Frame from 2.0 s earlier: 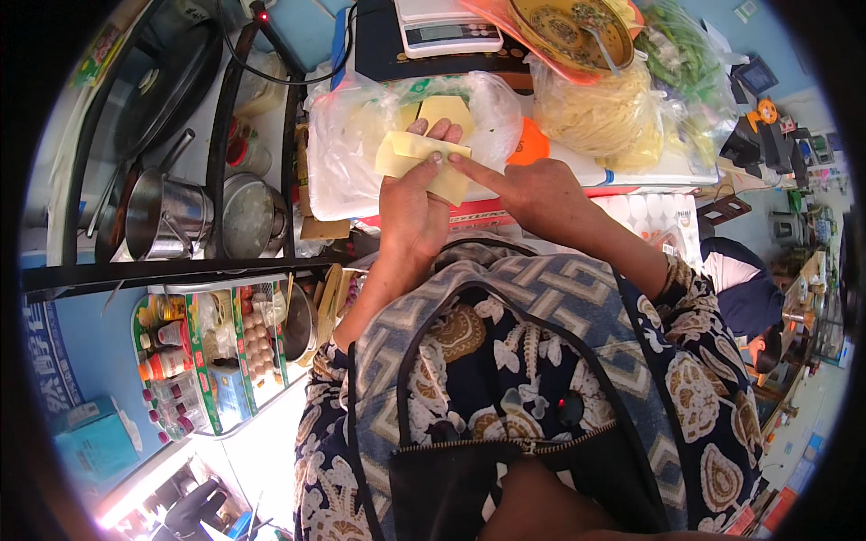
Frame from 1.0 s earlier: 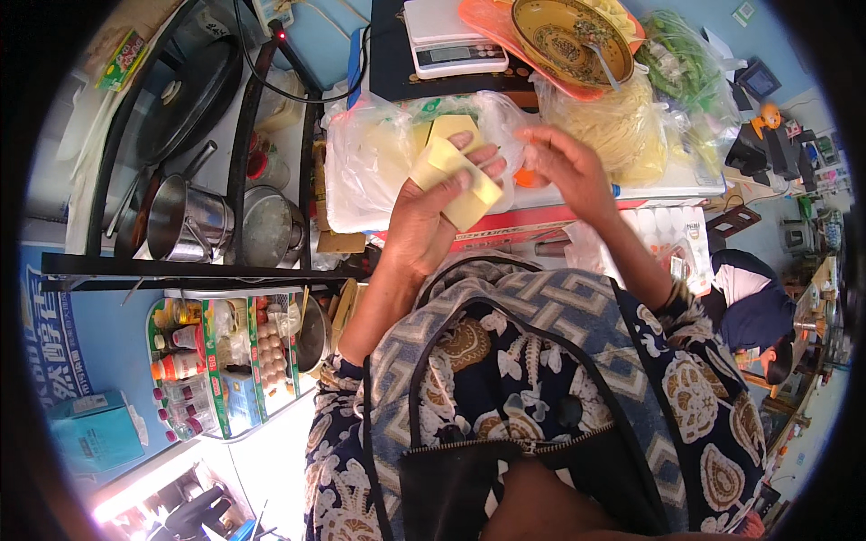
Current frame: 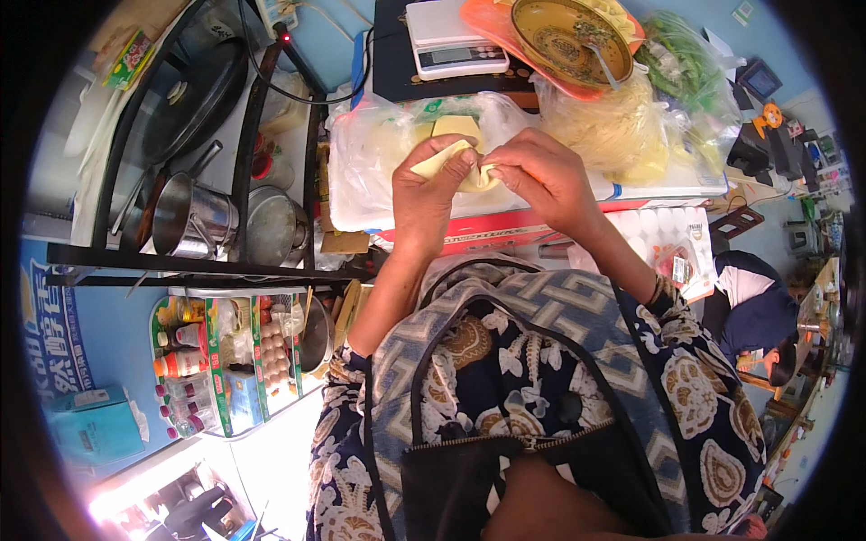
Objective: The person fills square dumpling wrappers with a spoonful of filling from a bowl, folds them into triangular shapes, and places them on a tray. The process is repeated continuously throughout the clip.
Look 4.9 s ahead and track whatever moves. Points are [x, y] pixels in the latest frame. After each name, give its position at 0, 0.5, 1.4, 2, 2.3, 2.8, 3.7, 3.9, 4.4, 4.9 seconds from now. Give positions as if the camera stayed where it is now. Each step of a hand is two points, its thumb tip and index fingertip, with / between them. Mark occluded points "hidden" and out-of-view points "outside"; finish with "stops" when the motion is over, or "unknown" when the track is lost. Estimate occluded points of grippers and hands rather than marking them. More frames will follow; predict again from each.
yellow dumpling wrapper: [457, 166] [484, 180] [462, 36] outside outside [501, 1] hidden hidden outside outside
yellow dumpling wrapper: [456, 127] [456, 127] [456, 127] [456, 127] [456, 127] [456, 127] [456, 127] [456, 127] [415, 148] [487, 105]
brown patterned filling bowl: [570, 39] [570, 39] [567, 40] [556, 53] [562, 63] [561, 67] [571, 55] stops
left hand: [471, 150]/[471, 141] [486, 163]/[485, 164] [457, 10]/[459, 17] outside outside outside [350, 177]/[351, 171] [357, 205]/[356, 199] [392, 160]/[378, 139] [457, 130]/[449, 114]
right hand: [500, 171]/[496, 160] [496, 171]/[499, 151] [637, 47]/[634, 47] [619, 51]/[611, 57] [625, 57]/[610, 57] [625, 54]/[614, 48] [433, 137]/[432, 132] [433, 138]/[435, 134] [421, 137]/[425, 130] [472, 97]/[453, 79]

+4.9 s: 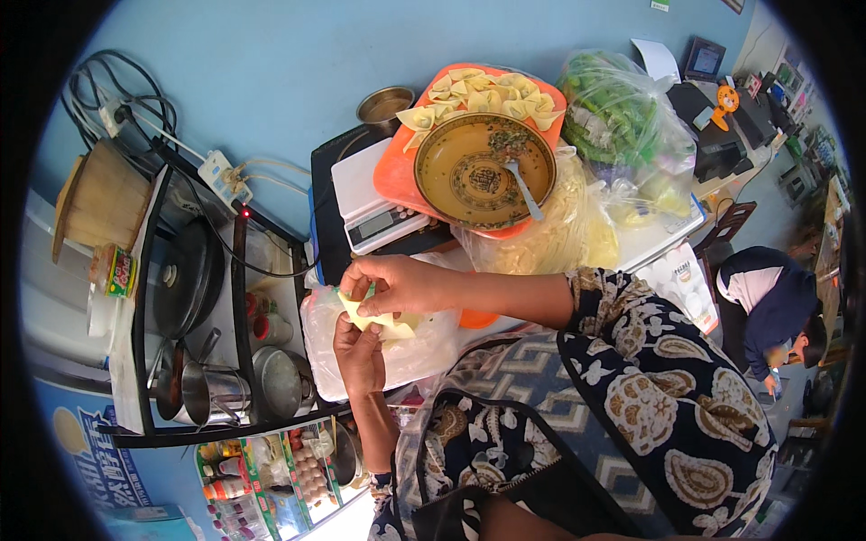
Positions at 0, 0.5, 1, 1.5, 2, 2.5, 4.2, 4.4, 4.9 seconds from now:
yellow dumpling wrapper: [375, 316] [370, 319] [371, 301] [382, 292] [398, 283] [445, 303] [450, 300] [435, 306] [422, 295]
metal spoon: [522, 188] [522, 188] [522, 188] [522, 188] [519, 201] [515, 142] [484, 257] [472, 295] [509, 149]
left hand: [375, 322]/[366, 306] [328, 343]/[313, 311] [295, 356]/[328, 279] [324, 312]/[336, 267] [340, 286]/[383, 252] [390, 294]/[443, 270] [392, 293]/[440, 260] [377, 304]/[422, 269] [363, 299]/[407, 261]
right hand: [363, 311]/[350, 290] [371, 314]/[359, 300] [372, 292]/[315, 249] [377, 249]/[343, 219] [528, 192]/[504, 197] [520, 140]/[512, 135] [523, 303]/[493, 293] [518, 314]/[481, 311] [531, 185]/[499, 162]

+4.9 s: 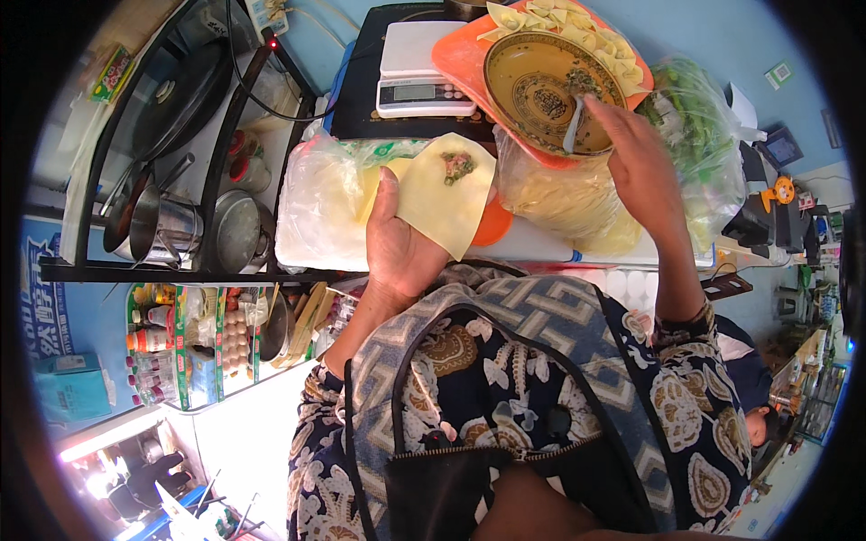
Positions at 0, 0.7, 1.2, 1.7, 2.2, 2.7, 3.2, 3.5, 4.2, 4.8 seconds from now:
yellow dumpling wrapper: [445, 192] [440, 209] [445, 228] [452, 207] [432, 205] [431, 213] [436, 215] [417, 216] [420, 209] [446, 223]
left hand: [379, 170]/[446, 150] [394, 175]/[444, 161] [424, 185]/[453, 178] [454, 179]/[466, 160] [417, 186]/[440, 165] [421, 188]/[435, 171] [450, 207]/[442, 175] [435, 196]/[421, 177] [416, 203]/[419, 172] [452, 221]/[464, 182]
right hand: [606, 145]/[591, 106] [474, 205]/[462, 193] [466, 219]/[445, 197] [488, 199]/[494, 175] [452, 197]/[454, 182] [543, 216]/[538, 192] [554, 227]/[542, 190] [551, 227]/[530, 191] [520, 218]/[469, 203] [500, 192]/[444, 187]

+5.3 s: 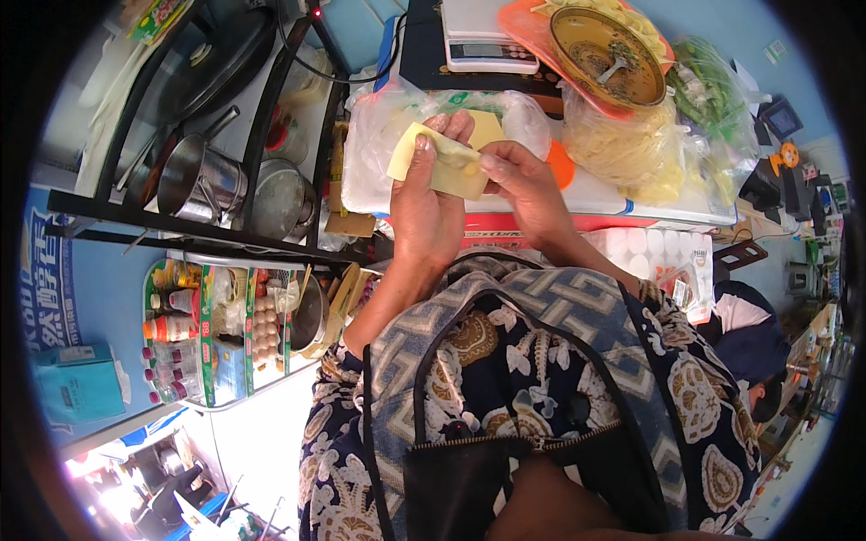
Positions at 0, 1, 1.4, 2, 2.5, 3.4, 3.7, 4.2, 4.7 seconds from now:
yellow dumpling wrapper: [440, 162] [486, 168] [503, 185] [478, 48] hidden hidden hidden hidden hidden
yellow dumpling wrapper: [486, 127] [486, 127] [486, 127] [486, 127] [486, 127] [486, 127] [486, 127] [486, 127] [452, 118]
left hand: [423, 139]/[443, 117] [486, 153]/[484, 156] [493, 175]/[489, 177] [468, 36]/[475, 43] outside [633, 16]/[630, 10] outside [439, 174]/[441, 154] [449, 182]/[449, 164]
right hand: [485, 160]/[477, 153] [498, 170]/[500, 152] [499, 178]/[493, 150] [621, 163]/[606, 146] [681, 162]/[669, 154] [687, 152]/[675, 144] [641, 171]/[628, 164] [468, 100]/[471, 99] [468, 96]/[471, 97]

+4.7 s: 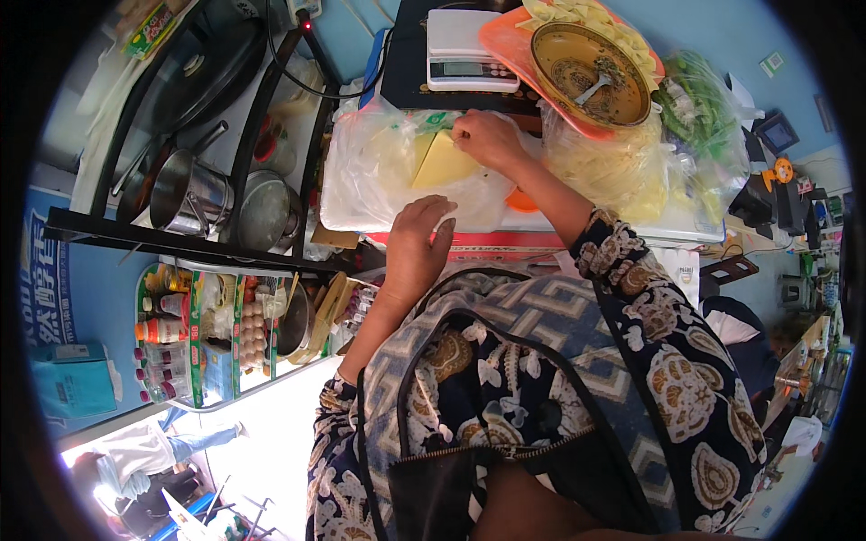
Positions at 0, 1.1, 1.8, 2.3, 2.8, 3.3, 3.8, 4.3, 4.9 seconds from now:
yellow dumpling wrapper: [445, 161] [423, 155] [451, 106] [347, 116] [405, 144] [466, 156] [485, 167] [512, 162] [533, 161]
metal spoon: [593, 88] [593, 88] [593, 88] [593, 88] [593, 88] [541, 98] [578, 58] [602, 66] [598, 121]
left hand: [449, 224]/[450, 206] [425, 154]/[416, 141] [428, 152]/[418, 140] [387, 165]/[386, 128] [334, 150]/[380, 106] [418, 132]/[457, 114] [442, 143]/[488, 133] [466, 133]/[511, 129] [491, 131]/[537, 126]
right hand: [460, 139]/[464, 140] [433, 143]/[428, 132] [455, 66]/[450, 58] [365, 41]/[341, 35] [431, 102]/[418, 95] [560, 101]/[541, 89] [587, 55]/[581, 45] [621, 71]/[615, 65] [617, 139]/[613, 124]

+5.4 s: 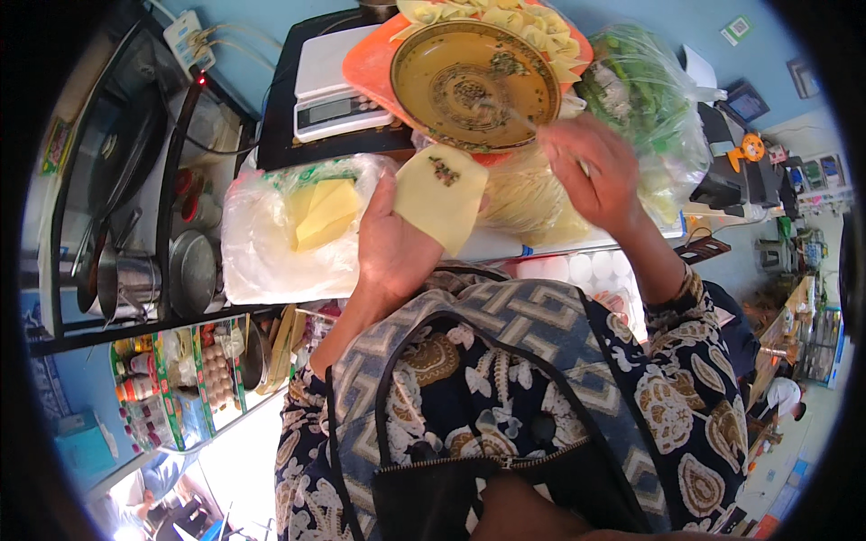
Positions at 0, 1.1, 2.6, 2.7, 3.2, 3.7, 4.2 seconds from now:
yellow dumpling wrapper: [440, 195] [452, 203] [481, 203] [483, 198] [478, 201] [470, 194] [468, 194]
metal spoon: [521, 118] [503, 203] [509, 154] [521, 157] [519, 178] [549, 193] [536, 195]
left hand: [384, 169]/[441, 152] [392, 172]/[456, 159] [432, 170]/[487, 157] [435, 166]/[488, 152] [435, 163]/[483, 150] [426, 163]/[474, 152] [422, 162]/[473, 151]
right hand: [556, 148]/[547, 135] [537, 241]/[523, 232] [575, 163]/[535, 163] [595, 168]/[556, 164] [577, 197]/[549, 192] [590, 226]/[569, 210] [558, 224]/[548, 201]

